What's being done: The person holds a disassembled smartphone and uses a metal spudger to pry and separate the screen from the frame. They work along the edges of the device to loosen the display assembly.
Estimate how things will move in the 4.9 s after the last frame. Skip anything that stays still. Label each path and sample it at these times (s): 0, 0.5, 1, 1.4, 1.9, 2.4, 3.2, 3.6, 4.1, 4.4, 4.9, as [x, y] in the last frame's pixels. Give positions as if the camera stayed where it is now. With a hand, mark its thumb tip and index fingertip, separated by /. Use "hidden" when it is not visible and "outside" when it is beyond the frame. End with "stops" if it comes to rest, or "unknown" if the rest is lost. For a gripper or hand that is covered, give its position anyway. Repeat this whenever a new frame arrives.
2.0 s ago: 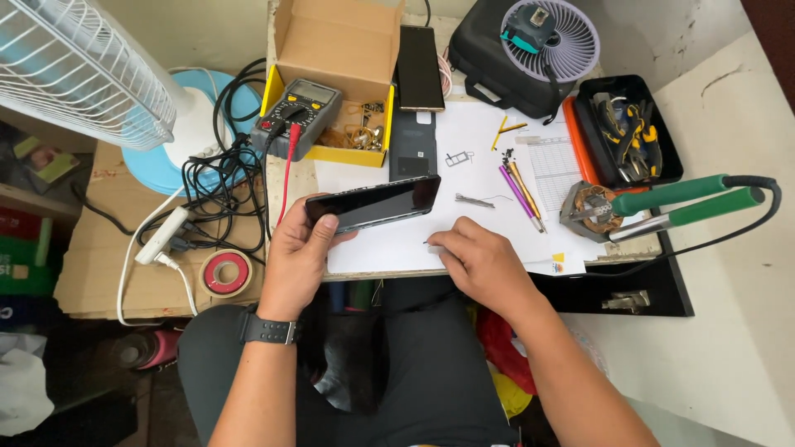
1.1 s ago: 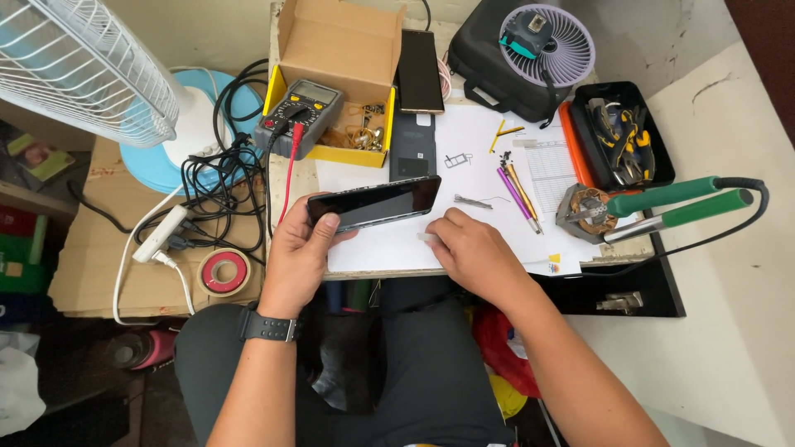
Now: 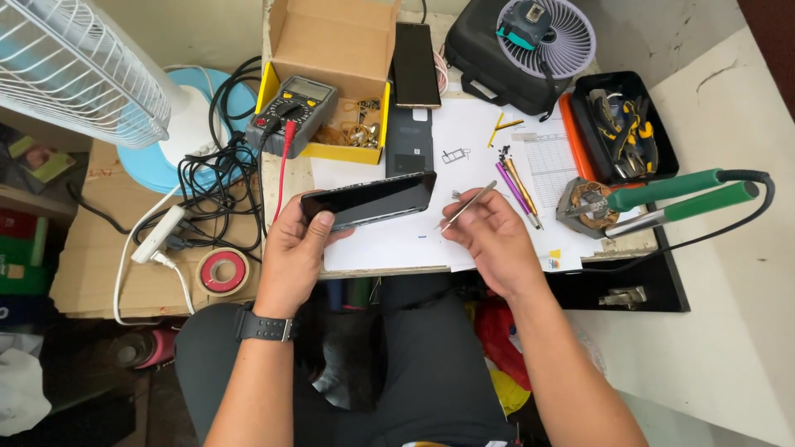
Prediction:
metal tweezers-like pry tool: [467, 207] [459, 229] [460, 229] [460, 228] [457, 230] [457, 230] [458, 230] [455, 232] [452, 216] [433, 213] [410, 227]
right hand: [465, 213]/[465, 200] [448, 235]/[454, 226] [450, 235]/[454, 227] [450, 234]/[456, 225] [449, 235]/[454, 228] [449, 235]/[454, 230] [452, 237]/[453, 230] [448, 238]/[447, 232] [451, 225]/[445, 219] [448, 222]/[434, 214] [430, 235]/[416, 228]

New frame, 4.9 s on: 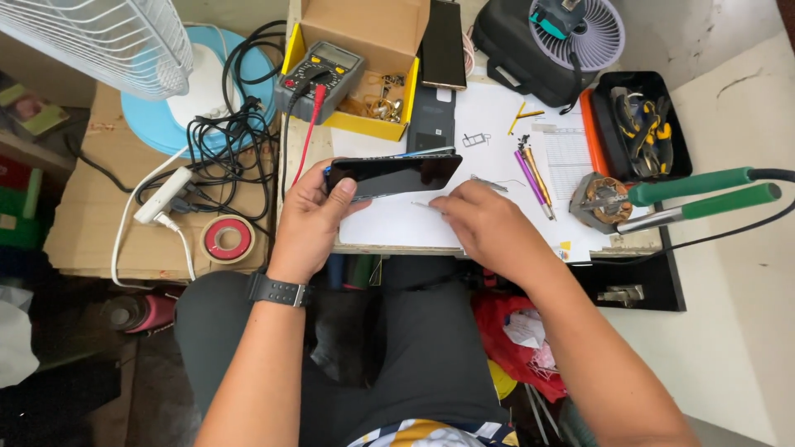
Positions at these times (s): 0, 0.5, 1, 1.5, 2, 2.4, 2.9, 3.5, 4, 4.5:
metal tweezers-like pry tool: [429, 206] [507, 206] [502, 212] [504, 208] [501, 208] [503, 207] [502, 208] [474, 235] [386, 247] [375, 244]
tiny blue phone button: [451, 212] [451, 212] [451, 212] [451, 212] [451, 212] [451, 212] [451, 212] [464, 206] [366, 205] [353, 204]
right hand: [449, 216]/[435, 207] [499, 214]/[498, 201] [495, 217]/[494, 208] [497, 214]/[494, 207] [496, 213]/[494, 207] [496, 212]/[494, 206] [496, 212]/[494, 206] [468, 231]/[464, 227] [384, 236]/[374, 232] [368, 233]/[365, 231]

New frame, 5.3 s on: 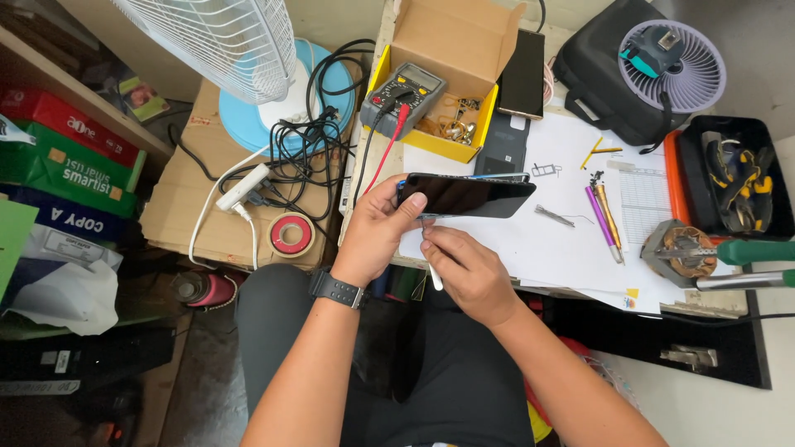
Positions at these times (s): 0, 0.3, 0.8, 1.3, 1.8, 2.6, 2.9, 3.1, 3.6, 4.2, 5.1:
metal tweezers-like pry tool: [431, 258] [430, 260] [434, 261] [458, 261] [460, 263] [484, 268] [483, 269] [487, 271] [497, 262] [509, 251] [507, 252]
tiny blue phone button: [426, 219] [425, 219] [435, 219] [446, 219] [448, 223] [479, 229] [477, 233] [477, 237] stops
right hand: [427, 248]/[425, 249] [426, 248]/[424, 249] [429, 249]/[427, 250] [454, 253]/[451, 254] [457, 253]/[454, 256] [481, 257]/[480, 261] [482, 263]/[475, 263] [486, 264]/[477, 259] [500, 262]/[487, 250] [501, 248]/[497, 242] [501, 251]/[496, 243]

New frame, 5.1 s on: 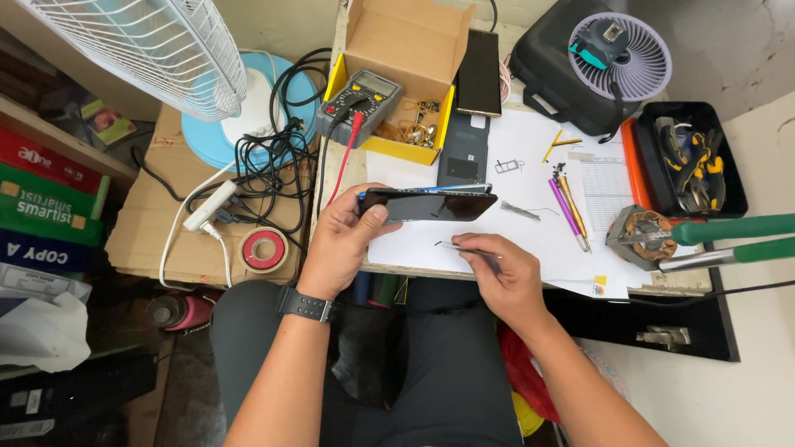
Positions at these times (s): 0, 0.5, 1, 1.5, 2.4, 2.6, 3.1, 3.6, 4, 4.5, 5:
metal tweezers-like pry tool: [473, 251] [471, 248] [471, 235] [459, 231] [433, 229] [440, 227] [444, 229] [443, 232] [438, 233] stops
tiny blue phone button: [437, 243] [437, 243] [438, 243] [424, 234] [399, 230] hidden hidden hidden hidden hidden hidden
left hand: [381, 204]/[385, 187] [381, 206]/[385, 186] [382, 205]/[385, 187] [384, 204]/[387, 185] [393, 211]/[390, 169] [400, 212]/[401, 179] [406, 212]/[410, 190] stops
right hand: [468, 250]/[461, 243] [463, 247]/[456, 240] [462, 237]/[461, 237] [449, 233]/[446, 227] [434, 228]/[428, 222] [437, 227]/[432, 220] [441, 230]/[436, 225] [440, 233]/[434, 227] [437, 232]/[429, 228] stops

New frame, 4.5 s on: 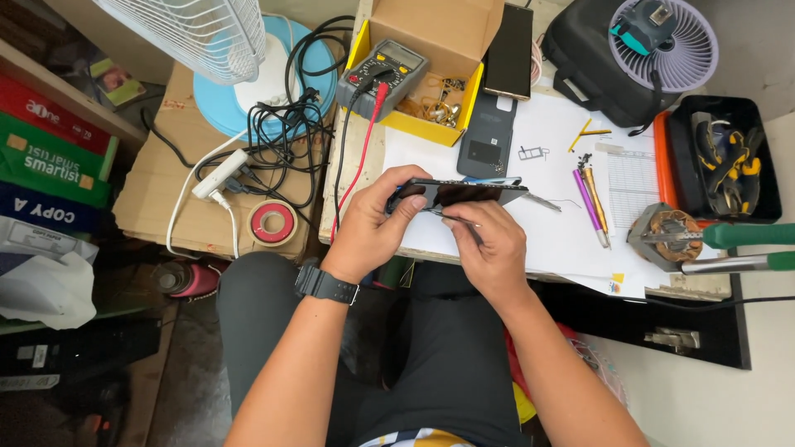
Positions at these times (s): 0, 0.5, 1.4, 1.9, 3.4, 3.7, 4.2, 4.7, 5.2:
metal tweezers-like pry tool: [456, 219] [455, 217] [464, 216] [459, 233] [455, 239] [455, 230] [456, 219] [454, 225] [462, 214]
right hand: [454, 215]/[445, 210] [452, 215]/[445, 209] [461, 216]/[458, 208] [453, 230]/[455, 225] [450, 234]/[440, 229] [449, 226]/[441, 218] [455, 219]/[448, 211] [450, 225]/[443, 216] [457, 217]/[454, 211]

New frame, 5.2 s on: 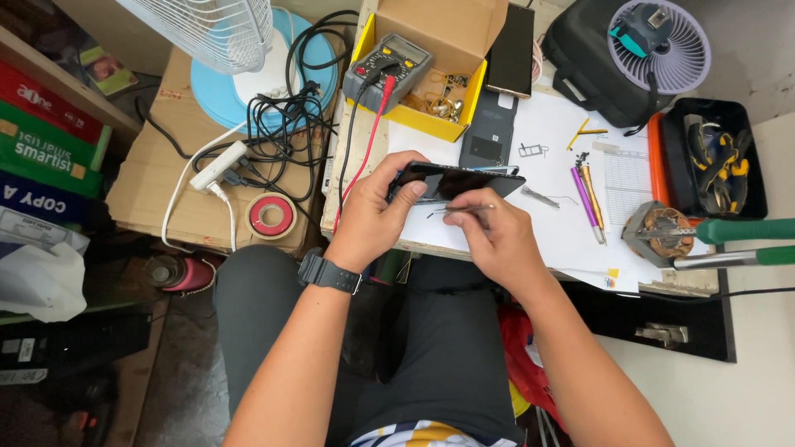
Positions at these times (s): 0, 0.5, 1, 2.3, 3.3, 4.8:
metal tweezers-like pry tool: [463, 209] [459, 222] [459, 218] [464, 208] [445, 208] [449, 214]
right hand: [458, 212]/[456, 205] [453, 220]/[445, 215] [450, 218]/[443, 212] [453, 211]/[451, 204] [445, 207]/[437, 201] [447, 212]/[437, 204]

